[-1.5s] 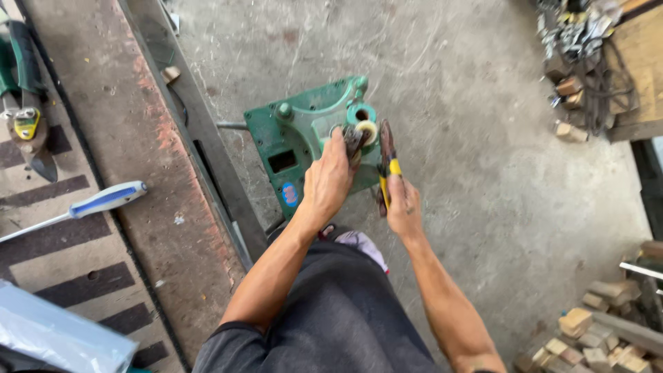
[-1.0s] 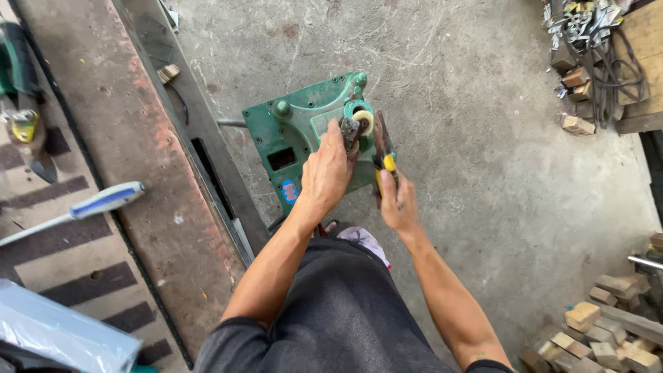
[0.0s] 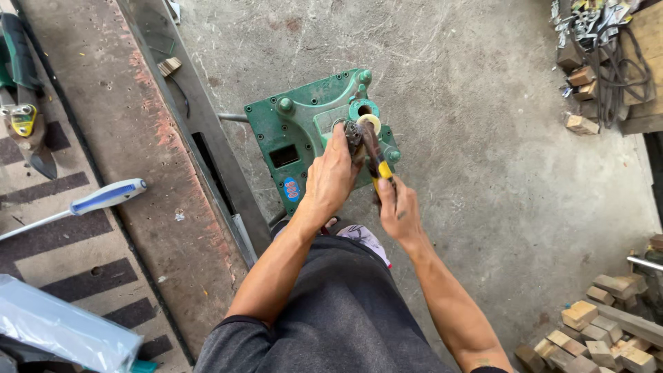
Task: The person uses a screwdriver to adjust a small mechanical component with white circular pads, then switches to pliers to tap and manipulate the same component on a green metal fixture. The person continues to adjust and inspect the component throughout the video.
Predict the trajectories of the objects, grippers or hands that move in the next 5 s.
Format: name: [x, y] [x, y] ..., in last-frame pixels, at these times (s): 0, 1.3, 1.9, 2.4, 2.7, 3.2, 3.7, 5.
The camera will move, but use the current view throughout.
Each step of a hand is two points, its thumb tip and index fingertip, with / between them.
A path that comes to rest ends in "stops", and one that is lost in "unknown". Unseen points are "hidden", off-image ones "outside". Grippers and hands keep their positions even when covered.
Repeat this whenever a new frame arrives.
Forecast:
yellow-handled pliers: [379, 167] [387, 163] [415, 169] [417, 169] [405, 181] [383, 166] [386, 165] [414, 183]
left hand: [362, 159]/[339, 121] [361, 155]/[342, 118] [365, 150]/[345, 119] [363, 149]/[340, 114] [364, 154]/[341, 120] [365, 150]/[342, 118] [360, 142]/[342, 108] [367, 155]/[342, 117]
right hand: [387, 180]/[381, 186] [405, 185]/[403, 192] [418, 187]/[410, 185] [425, 198]/[415, 193] [403, 198]/[400, 206] [396, 189]/[390, 200] [387, 179]/[384, 186] [427, 211]/[406, 211]

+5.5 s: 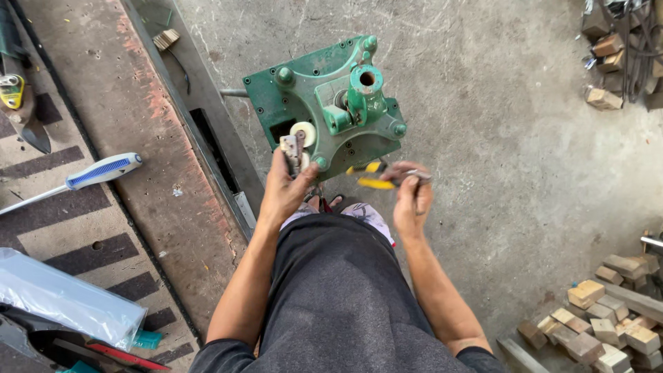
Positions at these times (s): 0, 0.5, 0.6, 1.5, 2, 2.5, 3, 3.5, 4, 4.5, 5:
small metal roller bracket with white wheels: [296, 148] [291, 151] [301, 147] [329, 133] [327, 133] [334, 129] [354, 105] [358, 103] stops
yellow-handled pliers: [386, 174] [401, 161] [406, 162] [379, 158] [376, 156] [376, 162] [376, 210] [418, 149] [552, 242] [381, 128] [386, 136]
left hand: [318, 160]/[302, 141] [313, 166]/[297, 145] [322, 164]/[304, 139] [348, 154]/[324, 120] [346, 154]/[322, 121] [351, 149]/[327, 117] [369, 124]/[347, 94] [370, 126]/[353, 99] [369, 125]/[345, 93] [371, 123]/[346, 95] [368, 118]/[345, 88]
right hand: [409, 172]/[401, 162] [410, 158]/[408, 145] [403, 161]/[402, 150] [390, 142]/[390, 121] [378, 140]/[373, 125] [386, 134]/[376, 130] [370, 192]/[369, 182] [425, 178]/[414, 158] [459, 211]/[436, 186] [393, 139]/[387, 149] [390, 137]/[385, 160]

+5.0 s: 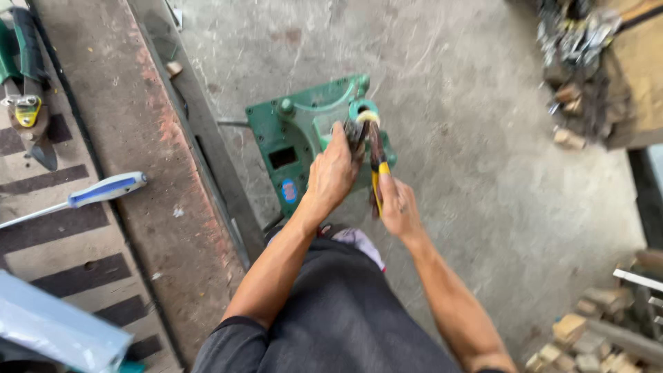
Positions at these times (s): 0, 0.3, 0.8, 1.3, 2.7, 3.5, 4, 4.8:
yellow-handled pliers: [379, 166] [419, 197] [383, 162] [377, 159] [389, 161] [380, 160] [383, 165] [443, 216]
left hand: [363, 150]/[342, 122] [364, 149]/[338, 118] [363, 151]/[342, 122] [363, 149]/[339, 118] [363, 146]/[338, 108] [364, 146]/[338, 116] stops
right hand: [383, 167]/[378, 188] [425, 222]/[408, 208] [384, 172]/[377, 186] [380, 169]/[373, 186] [396, 171]/[388, 190] [386, 177]/[383, 185] [389, 169]/[377, 191] [410, 212]/[401, 208]

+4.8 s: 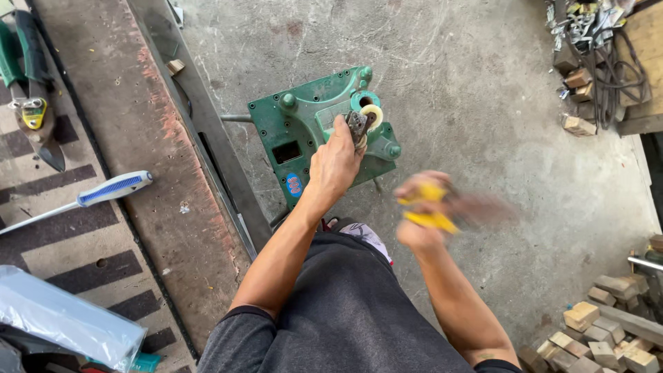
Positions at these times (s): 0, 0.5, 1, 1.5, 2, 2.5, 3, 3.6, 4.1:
small metal roller bracket with white wheels: [360, 125] [361, 128] [356, 125] [357, 124] [358, 124] [357, 123] [357, 113] [332, 172] [273, 262]
yellow-handled pliers: [448, 208] [436, 194] [413, 158] [414, 179] [444, 199] [419, 182] [390, 182] [383, 209] [316, 239]
left hand: [366, 143]/[339, 111] [365, 145]/[339, 115] [365, 145]/[342, 115] [364, 144]/[337, 114] [367, 141]/[340, 110] [364, 142]/[337, 108] [364, 131]/[340, 117] [349, 187]/[325, 175] [295, 266]/[250, 261]
right hand: [413, 204]/[405, 201] [431, 214]/[408, 205] [421, 174]/[402, 192] [407, 193]/[397, 190] [419, 199]/[409, 187] [401, 190]/[402, 175] [394, 182]/[374, 198] [358, 188]/[357, 214] [313, 251]/[328, 253]

